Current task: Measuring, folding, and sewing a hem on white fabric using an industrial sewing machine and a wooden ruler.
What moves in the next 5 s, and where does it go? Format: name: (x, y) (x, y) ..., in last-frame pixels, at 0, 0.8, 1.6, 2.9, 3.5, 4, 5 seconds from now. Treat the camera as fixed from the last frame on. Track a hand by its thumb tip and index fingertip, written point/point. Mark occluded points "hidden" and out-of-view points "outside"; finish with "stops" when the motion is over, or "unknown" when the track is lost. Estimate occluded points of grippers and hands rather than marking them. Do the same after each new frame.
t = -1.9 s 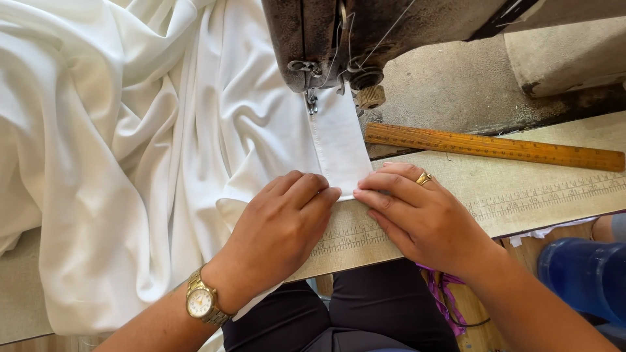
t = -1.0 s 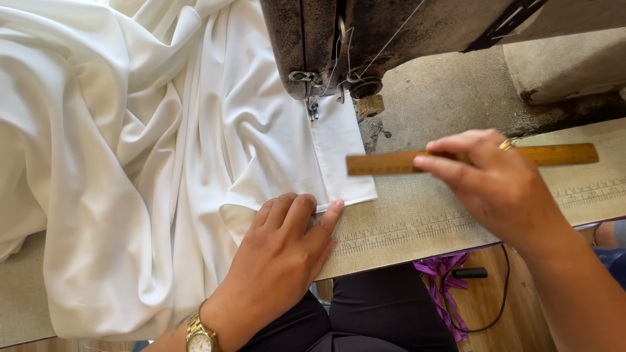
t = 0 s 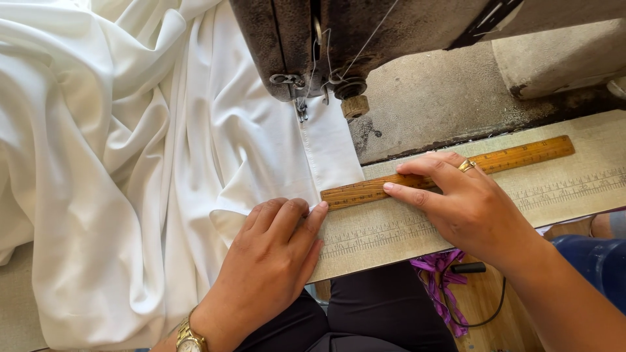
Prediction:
wooden ruler: (448, 172) (481, 144) (469, 144) (483, 142) (442, 171) stops
white fabric: (164, 156) (164, 154) (150, 164) (159, 156) stops
right hand: (416, 187)/(386, 185) (439, 155)/(424, 138) (326, 203)/(327, 200) (432, 144)/(424, 130) (404, 187)/(381, 183) (406, 186)/(377, 187) (404, 186)/(377, 190)

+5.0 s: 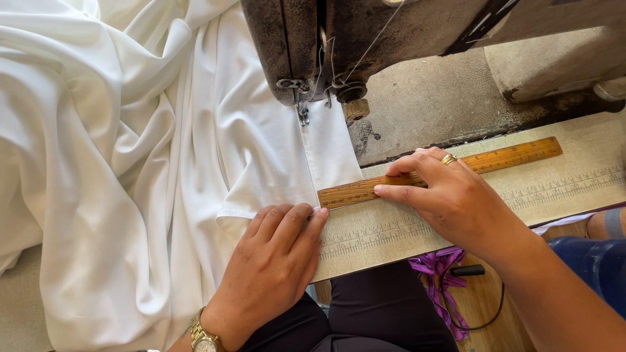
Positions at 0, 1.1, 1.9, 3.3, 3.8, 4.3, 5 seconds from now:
wooden ruler: (440, 172) (440, 171) (443, 168) (497, 146) stops
left hand: (320, 240)/(324, 209) (316, 237)/(317, 223) (318, 239)/(321, 206) (321, 205)/(306, 224) (322, 204)/(314, 223) (323, 206)/(314, 216) (318, 220)/(318, 182)
right hand: (404, 186)/(377, 190) (406, 188)/(379, 189) (409, 182)/(380, 178) (330, 203)/(329, 204) (328, 199)/(331, 201) (327, 209)/(335, 206) (339, 211)/(331, 206)

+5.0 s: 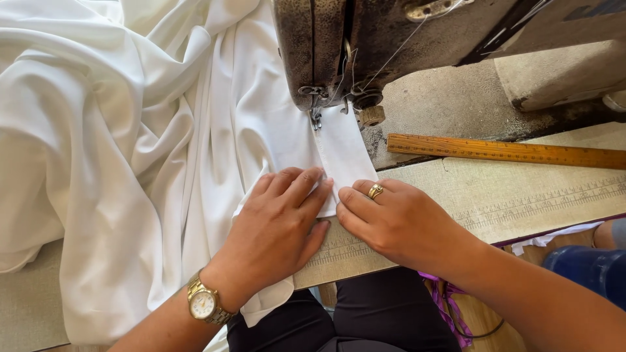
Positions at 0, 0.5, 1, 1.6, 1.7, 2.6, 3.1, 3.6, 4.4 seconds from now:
left hand: (329, 220)/(330, 183) (327, 213)/(327, 176) (313, 185)/(302, 165) (321, 160)/(312, 165) (321, 162)/(312, 169) (316, 165)/(316, 168) (316, 193)/(322, 161) (307, 179)/(319, 147) (298, 174)/(317, 138)
right hand: (350, 212)/(342, 206) (342, 204)/(338, 201) (333, 178)/(330, 175) (336, 159)/(337, 162) (339, 163)/(337, 163) (347, 164)/(338, 164) (347, 166)/(328, 157) (347, 155)/(326, 143) (357, 142)/(337, 134)

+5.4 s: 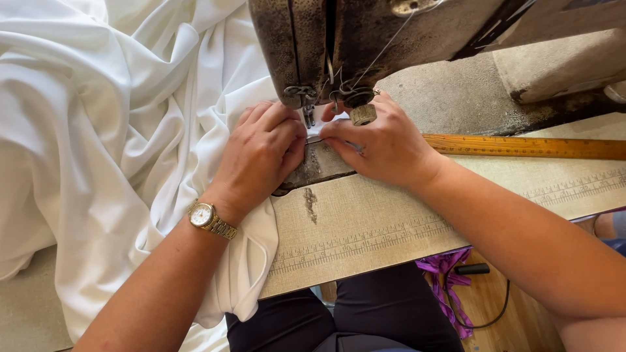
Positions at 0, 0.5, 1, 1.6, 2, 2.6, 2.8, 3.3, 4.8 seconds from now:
left hand: (303, 134)/(296, 136) (303, 133)/(297, 135) (309, 132)/(300, 140) (306, 142)/(293, 151) (305, 142)/(296, 150) (305, 144)/(309, 142) stops
right hand: (329, 135)/(322, 134) (323, 128)/(320, 131) (325, 128)/(327, 127) (326, 138)/(322, 138) (334, 142)/(322, 142) (340, 136)/(324, 136) stops

